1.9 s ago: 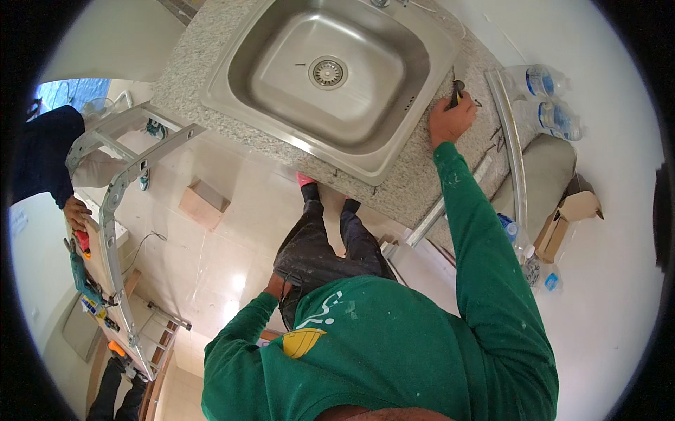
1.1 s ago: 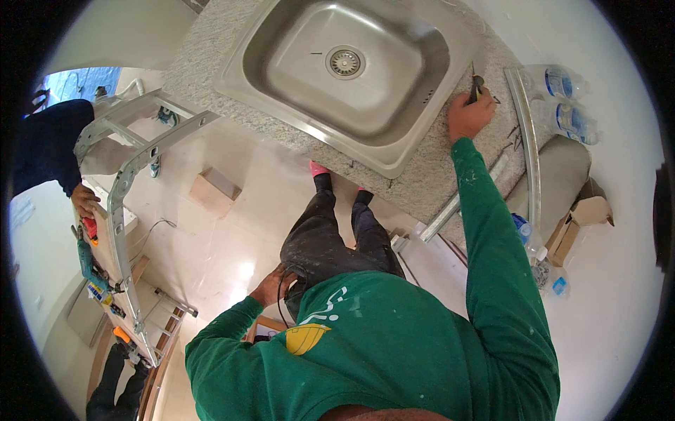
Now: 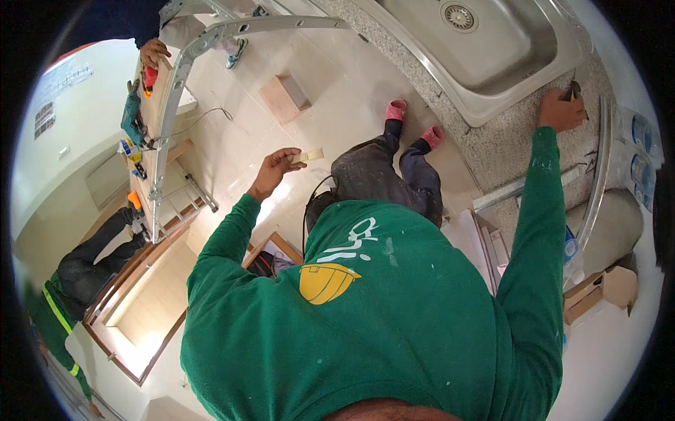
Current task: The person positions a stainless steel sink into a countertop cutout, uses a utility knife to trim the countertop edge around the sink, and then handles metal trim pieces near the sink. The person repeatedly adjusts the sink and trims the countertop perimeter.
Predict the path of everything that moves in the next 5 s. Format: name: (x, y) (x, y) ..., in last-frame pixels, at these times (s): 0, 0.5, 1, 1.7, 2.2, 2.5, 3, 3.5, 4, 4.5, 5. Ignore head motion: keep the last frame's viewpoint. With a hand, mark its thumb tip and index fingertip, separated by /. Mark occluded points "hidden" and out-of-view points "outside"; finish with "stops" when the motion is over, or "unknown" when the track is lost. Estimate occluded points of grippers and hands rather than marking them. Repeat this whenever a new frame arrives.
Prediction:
knife blade with masking-tape handle: (299, 158) (392, 92) (512, 135) (485, 87) (463, 74) (511, 77) (586, 78) (579, 73) (575, 76) (565, 81) (548, 93)
masking-tape blade sheath: (314, 155) (414, 76) (521, 115) (491, 70) outside outside outside stops
left hand: (291, 157)/(300, 152) (373, 97)/(381, 81) (519, 103)/(524, 105) (499, 57)/(502, 71) outside outside outside stops
right hand: (559, 89)/(578, 97) (507, 108)/(521, 98) (511, 135)/(499, 127) (483, 89)/(471, 84) (463, 84)/(448, 70) (508, 87)/(520, 79) (585, 77)/(591, 75) (579, 74)/(585, 72) (575, 76)/(579, 73) (563, 83)/(568, 80) (546, 96)/(552, 91)

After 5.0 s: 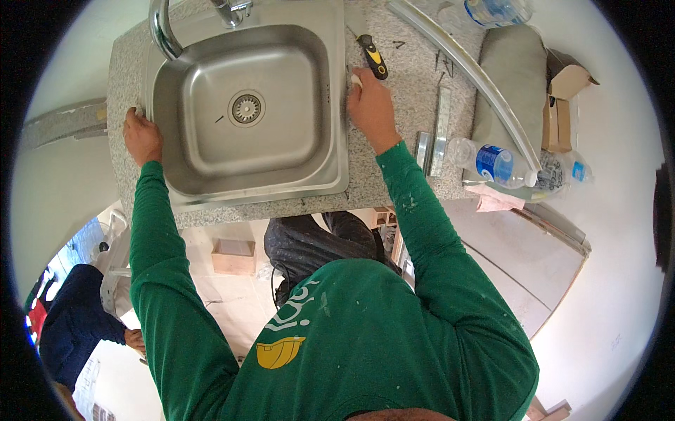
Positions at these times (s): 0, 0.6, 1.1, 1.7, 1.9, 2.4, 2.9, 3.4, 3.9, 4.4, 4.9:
knife blade with masking-tape handle: (354, 78) (358, 11) (356, 23) (356, 78) (355, 100) (357, 48) (349, 48) (348, 83) (345, 97) (344, 83) hidden
right hand: (356, 84)/(354, 71) (359, 11)/(362, 2) (357, 25)/(358, 12) (356, 84)/(356, 71) (356, 106)/(356, 91) (357, 51)/(359, 37) (347, 52)/(351, 39) (347, 89)/(349, 74) (353, 105)/(348, 86) (351, 91)/(347, 73) (354, 82)/(348, 63)

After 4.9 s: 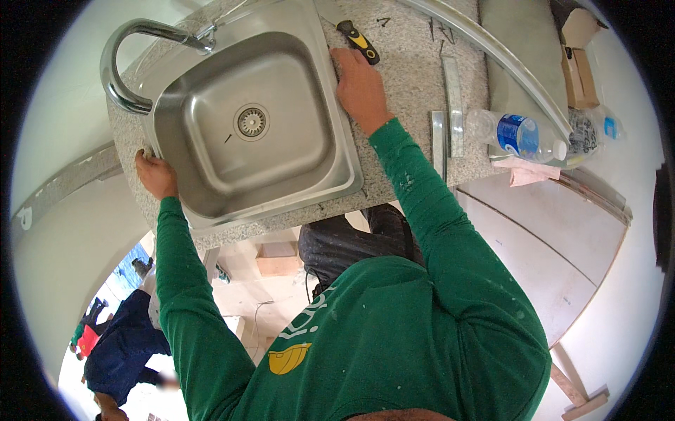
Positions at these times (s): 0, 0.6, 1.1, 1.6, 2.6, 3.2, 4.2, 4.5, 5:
knife blade with masking-tape handle: hidden hidden hidden hidden (333, 27) outside outside outside (343, 2)
right hand: (348, 73)/(336, 55) (345, 76)/(336, 58) (337, 56)/(329, 39) (335, 49)/(328, 33) (334, 29)/(334, 15) outside (340, 5)/outside stops

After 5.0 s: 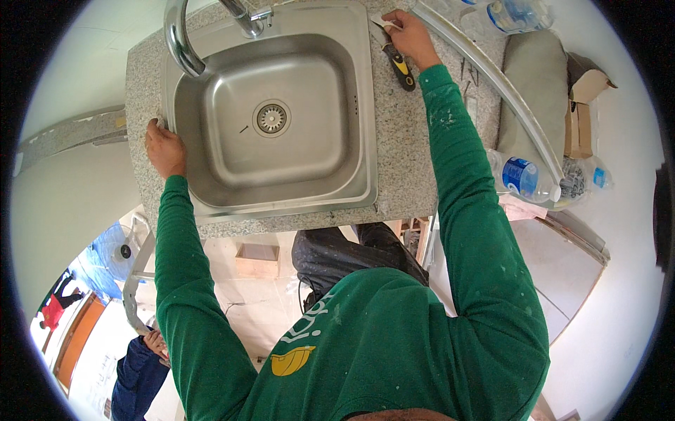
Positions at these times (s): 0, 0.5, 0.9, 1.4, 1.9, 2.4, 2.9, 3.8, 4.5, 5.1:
knife blade with masking-tape handle: (386, 23) (384, 19) (379, 14) (391, 9) (380, 25) (391, 48) (388, 74) (390, 71) (380, 110) (386, 75)
right hand: (385, 25)/(384, 15) (380, 20)/(381, 14) (378, 17)/(377, 11) (377, 12)/(380, 3) (369, 26)/(374, 21) (383, 50)/(388, 48) (373, 71)/(381, 61) (378, 68)/(382, 61) (375, 111)/(369, 109) (380, 77)/(387, 65)

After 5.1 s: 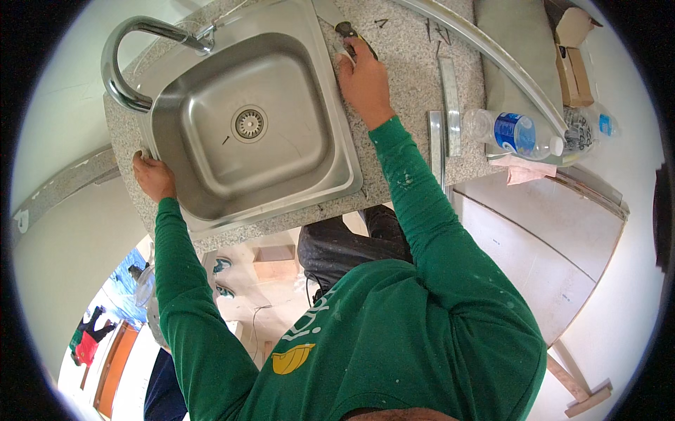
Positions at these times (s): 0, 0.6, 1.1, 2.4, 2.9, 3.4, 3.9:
knife blade with masking-tape handle: (349, 55) (346, 67) (345, 84) (332, 28) outside outside hidden
right hand: (343, 58)/(348, 45) (354, 77)/(351, 66) (355, 98)/(353, 82) (344, 39)/(341, 25) outside outside outside

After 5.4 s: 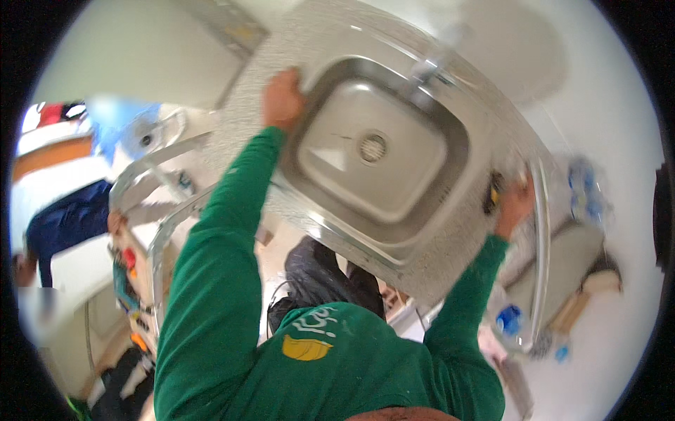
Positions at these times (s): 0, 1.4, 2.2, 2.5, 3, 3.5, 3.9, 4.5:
knife blade with masking-tape handle: hidden (335, 202) (332, 217) (340, 225) (330, 228) hidden hidden hidden
masking-tape blade sheath: hidden (302, 142) (320, 184) (332, 195) (320, 200) hidden hidden hidden
left hand: (310, 83)/(307, 66) (293, 128)/(306, 126) (310, 170)/(325, 171) (324, 183)/(338, 178) (324, 205)/(325, 182) (256, 264)/(257, 260) (255, 273)/(254, 273) (240, 290)/(244, 292)
right hand: (520, 189)/(529, 181) (330, 204)/(341, 189) (334, 229)/(341, 217) (340, 233)/(345, 222) (327, 232)/(335, 221) (500, 182)/(519, 183) (499, 183)/(511, 185) (501, 181)/(516, 182)

